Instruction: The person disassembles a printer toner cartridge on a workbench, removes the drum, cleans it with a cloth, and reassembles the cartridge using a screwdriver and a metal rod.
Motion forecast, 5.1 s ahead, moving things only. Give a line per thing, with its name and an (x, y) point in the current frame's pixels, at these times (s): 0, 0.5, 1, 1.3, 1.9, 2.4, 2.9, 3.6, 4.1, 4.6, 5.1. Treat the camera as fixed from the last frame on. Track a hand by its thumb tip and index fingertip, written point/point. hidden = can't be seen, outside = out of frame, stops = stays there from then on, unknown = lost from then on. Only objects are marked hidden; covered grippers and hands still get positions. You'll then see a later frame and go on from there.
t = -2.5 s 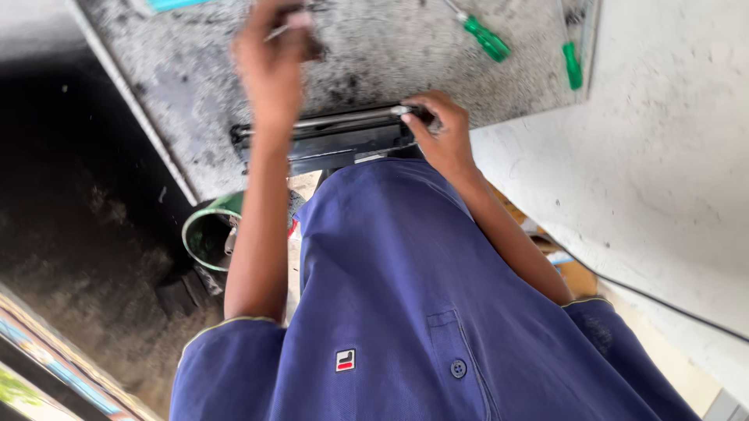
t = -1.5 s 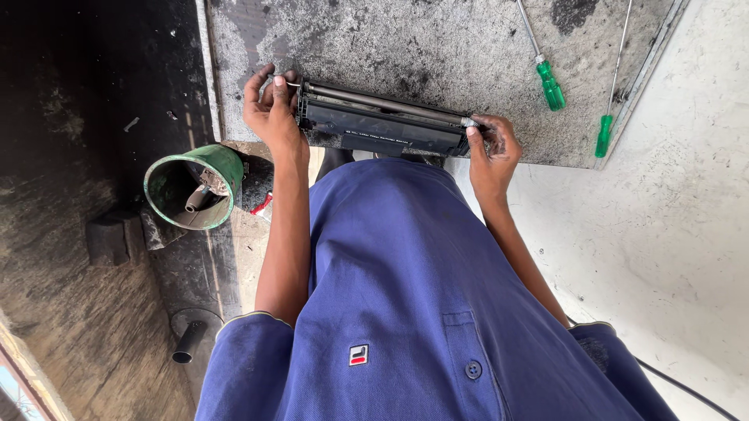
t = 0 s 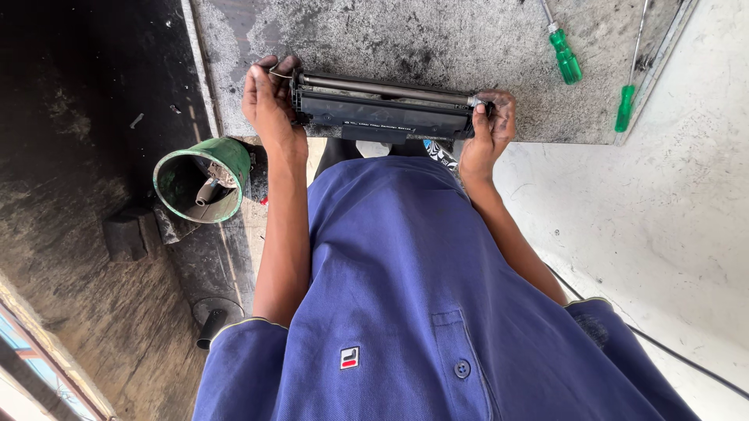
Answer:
black toner cartridge: (384, 113) (385, 114) (387, 112) (382, 108) (391, 103) (391, 107) (393, 109) (400, 109) (403, 96) stops
long grey metal roller: (389, 90) (390, 92) (392, 91) (392, 88) (410, 85) (407, 90) (408, 91) (416, 91) (414, 76) stops
thin bent metal wire: (281, 75) (286, 77) (284, 75) (290, 74) hidden hidden (299, 91) (312, 79) (303, 58) (301, 61) (298, 65)
left hand: (256, 72)/(275, 67) (264, 66)/(280, 73) (262, 67)/(280, 67) (266, 67)/(271, 49) (275, 72)/(284, 69) (275, 82)/(288, 73) (276, 88)/(289, 79) (288, 72)/(301, 73) (280, 48)/(295, 51) (281, 53)/(297, 54) (284, 60)/(299, 59)
right hand: (478, 110)/(485, 101) (481, 108)/(485, 103) (481, 108)/(488, 102) (483, 106)/(492, 98) (509, 92)/(514, 77) (508, 92)/(509, 78) (510, 97)/(512, 82) (509, 107)/(515, 96) (506, 91)/(511, 86) (498, 89)/(504, 82) (506, 83)/(510, 78)

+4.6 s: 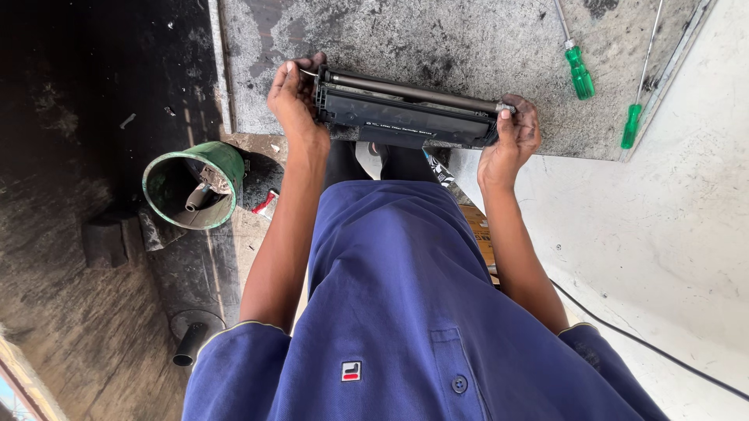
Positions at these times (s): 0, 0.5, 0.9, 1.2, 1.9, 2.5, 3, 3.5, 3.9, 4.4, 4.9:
black toner cartridge: (406, 113) (407, 113) (408, 116) (408, 116) (412, 114) (410, 115) (409, 114) (407, 114) (400, 124) (387, 128) (386, 126)
long grey metal roller: (415, 94) (419, 90) (421, 92) (421, 92) (423, 94) (453, 5) outside (442, 1) outside stops
thin bent metal wire: (309, 72) (307, 76) (305, 80) (298, 65) (279, 21) stops
left hand: (290, 64)/(306, 65) (293, 70)/(308, 70) (287, 74)/(302, 68) (278, 26)/(281, 20) (357, 120)/(320, 61) (359, 125)/(321, 62) (358, 124)/(321, 61) (356, 125)/(320, 61) (351, 129)/(311, 64) (348, 133)/(304, 68) (347, 135)/(307, 74)
right hand: (502, 109)/(508, 102) (510, 103)/(514, 99) (513, 100)/(518, 95) (512, 101)/(517, 95) (512, 99)/(516, 94) (545, 18)/(541, 17) (516, 2)/outside (495, 21)/(504, 4) (369, 99)/(351, 95) (333, 103)/(318, 91) (319, 97)/(330, 95)

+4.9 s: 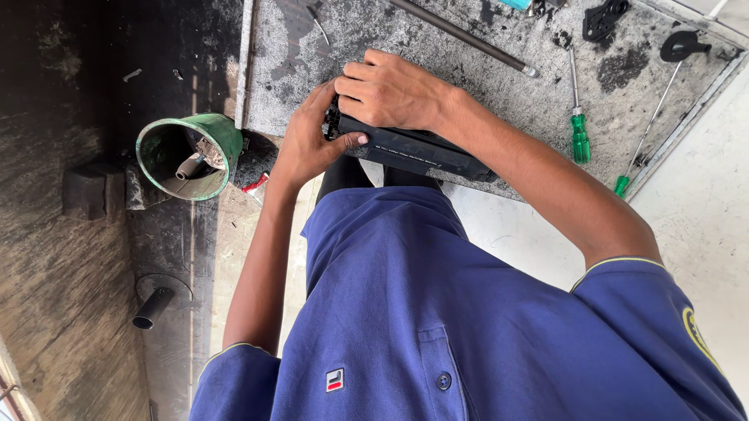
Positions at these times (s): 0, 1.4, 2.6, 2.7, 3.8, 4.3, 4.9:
black toner cartridge: (410, 143) (419, 142) (455, 148) (437, 142) (445, 140) stops
left hand: (370, 144)/(343, 77) (380, 148)/(340, 70) (441, 166)/(495, 114) (434, 163)/(486, 128) (377, 128)/(358, 125) (375, 129)/(358, 127) (367, 130)/(358, 114)
right hand: (350, 102)/(361, 102) (440, 128)/(454, 62) (428, 205)/(445, 185) (464, 194)/(460, 197) (510, 176)/(516, 165) stops

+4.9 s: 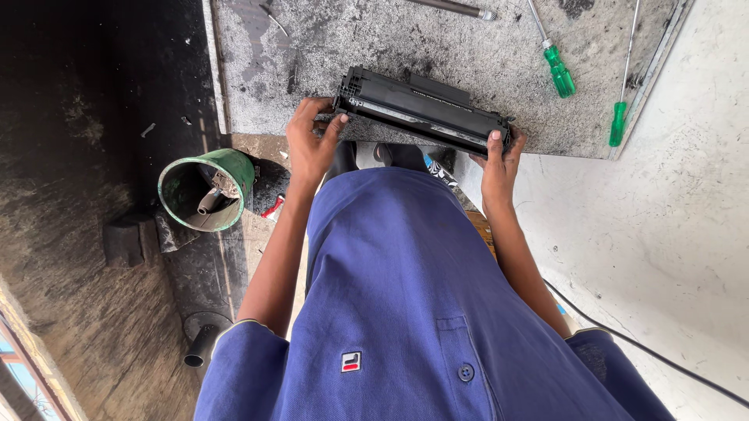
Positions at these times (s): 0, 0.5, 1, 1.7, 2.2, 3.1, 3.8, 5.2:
left hand: (345, 117)/(334, 103) (342, 115)/(330, 112) (343, 117)/(331, 105) (338, 107)/(330, 107) (336, 117)/(330, 103) (337, 117)/(332, 103) (338, 116)/(334, 103) outside
right hand: (498, 132)/(504, 125) (497, 134)/(504, 126) (495, 132)/(502, 126) (497, 134)/(503, 126) (496, 134)/(501, 126) (496, 135)/(501, 128) (495, 136)/(499, 129) (563, 144)/(559, 143)

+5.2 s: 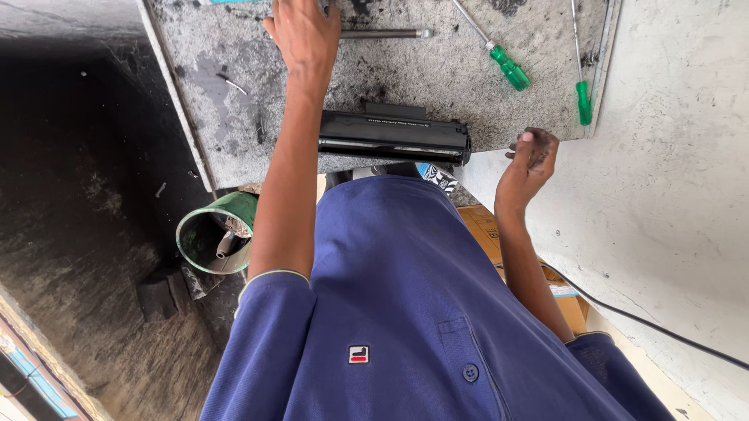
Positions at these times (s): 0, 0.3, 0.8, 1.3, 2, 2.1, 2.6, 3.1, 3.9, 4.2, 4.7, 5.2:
long grey metal roller: (357, 34) (357, 34) (333, 20) (325, 27) (352, 92) (352, 103) (240, 264) (241, 321) (275, 376) hidden (395, 333) (592, 275)
small roller end bushing: hidden hidden hidden hidden (246, 93) (255, 98) (276, 105) (285, 131) (289, 161) (284, 156) (313, 133) (372, 114)
left hand: (327, 9)/outside (326, 14)/(305, 0) (314, 30)/outside (288, 31)/(285, 23) (242, 97)/(249, 85) (250, 97)/(255, 85) (279, 115)/(270, 94) (300, 140)/(289, 121) (302, 169)/(288, 149) (293, 164)/(284, 146) (321, 143)/(320, 123) (382, 127)/(382, 101)
right hand: (526, 134)/(524, 133) (457, 92)/(465, 82) (417, 42)/(416, 27) (429, 52)/(424, 44) (481, 95)/(486, 87) (488, 101)/(494, 92) (499, 122)/(506, 109) (515, 124)/(519, 113) (570, 111)/(559, 105) (564, 108)/(548, 105) (550, 143)/(538, 135) (572, 172)/(560, 160)

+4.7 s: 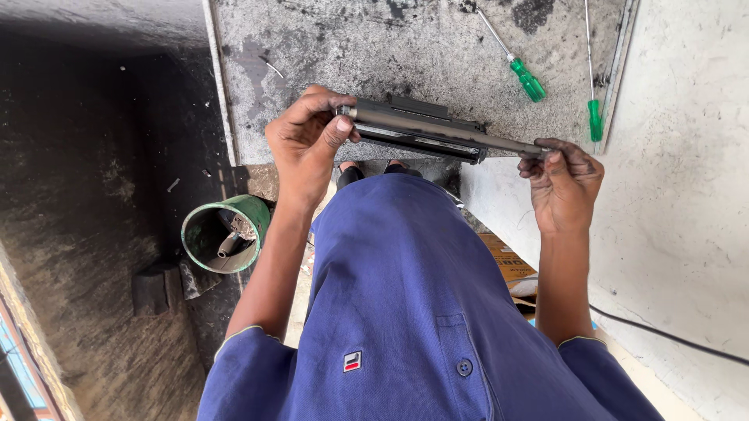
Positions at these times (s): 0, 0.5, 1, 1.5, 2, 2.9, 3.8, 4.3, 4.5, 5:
black toner cartridge: (407, 133) (407, 133) (426, 124) (412, 119) (385, 117) (371, 120) (398, 117) stops
long grey metal roller: (445, 131) (479, 137) (521, 132) (529, 120) (517, 102) (515, 106) (500, 123) (490, 129) (487, 128) (484, 151)
small roller end bushing: (343, 111) (397, 97) (439, 78) (456, 67) (438, 50) (442, 49) (418, 86) (397, 95) (388, 103) (378, 143)
left hand: (349, 120)/(349, 103) (405, 108)/(407, 86) (426, 151)/(431, 99) (422, 132)/(401, 99) (392, 122)/(364, 134) (379, 110)/(346, 137) (418, 90)/(416, 73) (401, 99)/(396, 90) (395, 115)/(389, 96) (394, 154)/(385, 131)
right hand: (551, 151)/(540, 144) (571, 181)/(560, 171) (607, 184)/(598, 177) (614, 172)/(603, 165) (606, 154)/(596, 148) (602, 159)/(591, 152) (597, 160)/(586, 153) (594, 156)/(577, 149) (600, 153)/(587, 144) (599, 160)/(589, 158)

